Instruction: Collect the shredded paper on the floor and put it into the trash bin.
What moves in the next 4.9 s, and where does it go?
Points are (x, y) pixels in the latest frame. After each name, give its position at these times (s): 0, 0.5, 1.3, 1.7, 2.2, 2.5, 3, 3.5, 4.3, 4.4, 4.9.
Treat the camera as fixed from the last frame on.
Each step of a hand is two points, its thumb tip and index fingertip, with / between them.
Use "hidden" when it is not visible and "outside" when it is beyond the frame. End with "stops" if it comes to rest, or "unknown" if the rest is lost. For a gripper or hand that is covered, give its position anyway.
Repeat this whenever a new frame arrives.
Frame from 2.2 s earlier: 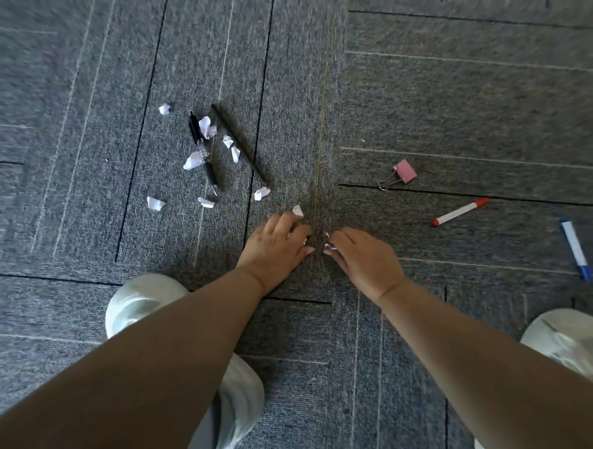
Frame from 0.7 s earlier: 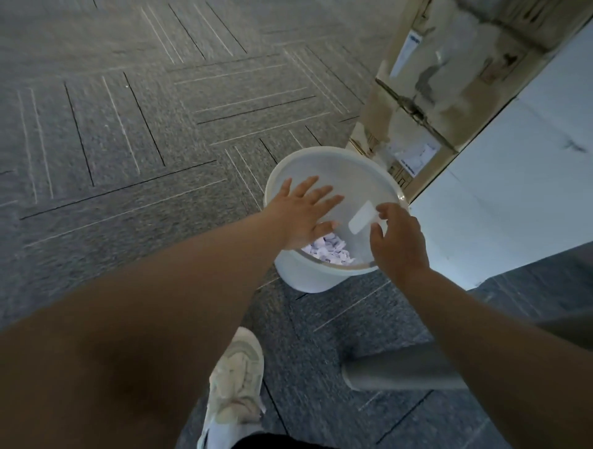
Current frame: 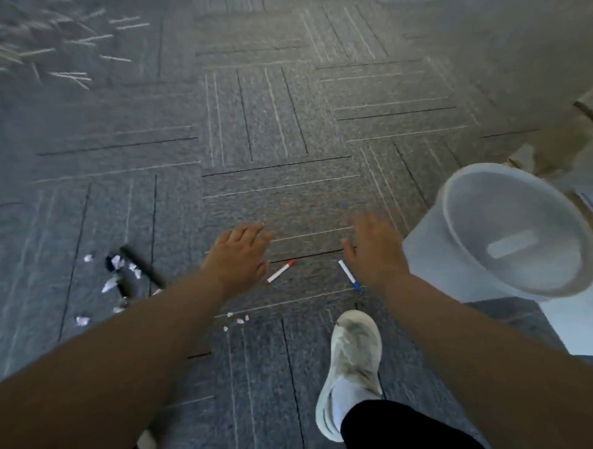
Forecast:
bunch of white paper scraps: (117, 280) (117, 280) (117, 280) (117, 280) (117, 280) (117, 280) (129, 300) (128, 304) (143, 307) (147, 307) (138, 311)
long thin black pen: (143, 267) (143, 267) (143, 267) (143, 267) (158, 242) (174, 244) stops
left hand: (268, 263)/(268, 234) (177, 319)/(175, 289) (136, 326)/(119, 298) (113, 317)/(96, 290) (109, 309)/(102, 286) (82, 291)/(83, 256) (99, 300)/(107, 277) (115, 299)/(117, 283) (113, 303)/(125, 270) (118, 300)/(136, 272) (101, 325)/(105, 315)
right hand: (345, 235)/(351, 219) (239, 304)/(244, 283) (186, 318)/(209, 294) (144, 305)/(143, 284) (152, 277)/(149, 255) (121, 277)/(102, 257) (142, 293)/(147, 286) (150, 319)/(145, 315) (146, 305)/(154, 285) (144, 308)/(152, 287) (143, 324)/(147, 299)

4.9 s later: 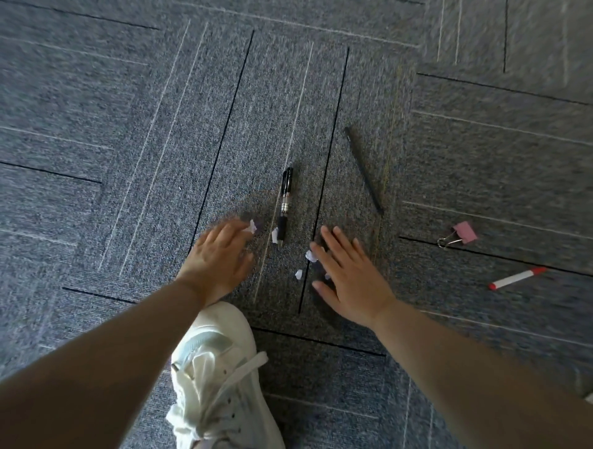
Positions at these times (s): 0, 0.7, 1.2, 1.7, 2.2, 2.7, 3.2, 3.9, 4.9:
bunch of white paper scraps: (304, 254) (294, 258) (304, 269) (309, 272) (310, 275) (310, 275) (310, 275) (310, 276) (342, 270)
left hand: (254, 255)/(251, 237) (277, 266)/(278, 234) (272, 285)/(258, 237) (284, 281)/(279, 265) (279, 285)/(271, 277) (281, 271)/(272, 269) (279, 272)/(271, 271) (271, 271)/(265, 268) (275, 276)/(269, 275)
right hand: (311, 278)/(312, 239) (310, 281)/(314, 249) (321, 278)/(339, 243) (305, 287)/(331, 244) (333, 295)/(357, 257) (356, 305)/(356, 291) (354, 295)/(351, 295) (320, 272)/(317, 273) (329, 264)/(342, 270)

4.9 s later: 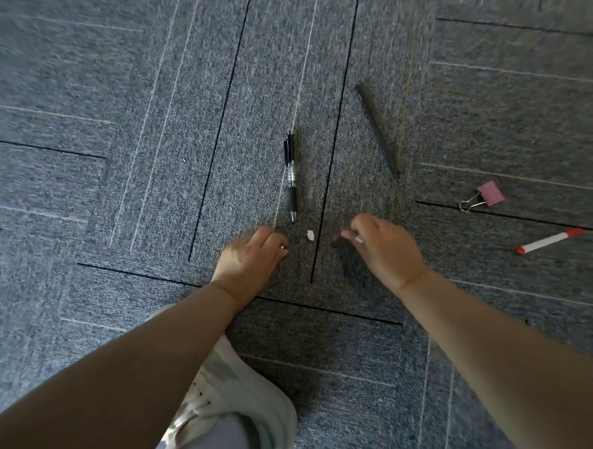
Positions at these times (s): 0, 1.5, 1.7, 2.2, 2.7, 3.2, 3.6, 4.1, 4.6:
bunch of white paper scraps: (355, 238) (403, 251) (397, 253) (430, 252) (429, 281) (416, 279) (475, 282) hidden hidden
left hand: (285, 246)/(279, 245) (398, 236)/(392, 236) (395, 242)/(386, 236) (397, 234)/(386, 222) (380, 233)/(378, 224) (380, 233)/(370, 229) (436, 217)/(417, 213) unknown
right hand: (341, 232)/(355, 238) (416, 258)/(418, 260) (400, 264)/(408, 261) (437, 264)/(439, 262) (442, 290)/(445, 291) (424, 303)/(435, 292) (483, 294)/(485, 289) unknown

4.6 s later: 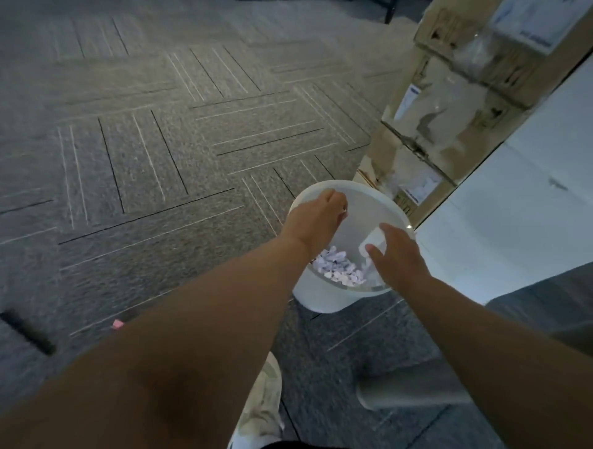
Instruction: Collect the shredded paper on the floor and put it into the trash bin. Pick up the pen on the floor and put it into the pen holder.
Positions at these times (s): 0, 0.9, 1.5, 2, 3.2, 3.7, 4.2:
long thin black pen: (27, 332) (27, 332) (27, 332) (27, 332) (28, 334) (42, 338) (84, 306)
red and white marker: hidden hidden (176, 317) (106, 341) outside outside outside
blue and white marker: (243, 310) (243, 310) (234, 300) (181, 320) (38, 351) (44, 350) (78, 316)
left hand: (344, 206)/(338, 202) (228, 266)/(226, 238) (175, 327)/(169, 313) (84, 356)/(93, 337) outside outside outside
right hand: (367, 241)/(379, 221) (273, 257)/(281, 230) (239, 313)/(236, 287) (177, 325)/(181, 316) (32, 353)/(37, 341) (38, 353)/(50, 342) (50, 317)/(70, 327)

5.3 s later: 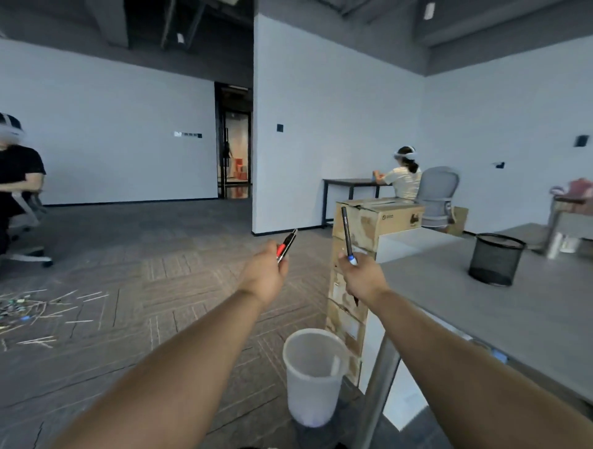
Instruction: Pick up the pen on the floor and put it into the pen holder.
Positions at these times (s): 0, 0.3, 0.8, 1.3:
black click pen with clear barrel: (285, 248) (356, 220) (452, 203) (459, 201)
long thin black pen: (349, 252) (421, 228) (524, 192) (514, 205)
red and white marker: (280, 251) (349, 225) (444, 205) (452, 204)
blue and white marker: (352, 260) (424, 234) (524, 202) (514, 223)
left hand: (286, 254)/(280, 255) (355, 227)/(346, 229) (451, 209)/(443, 208) (461, 205)/(450, 208)
right hand: (339, 251)/(346, 270) (410, 226)/(415, 244) (511, 190)/(511, 207) (504, 206)/(493, 221)

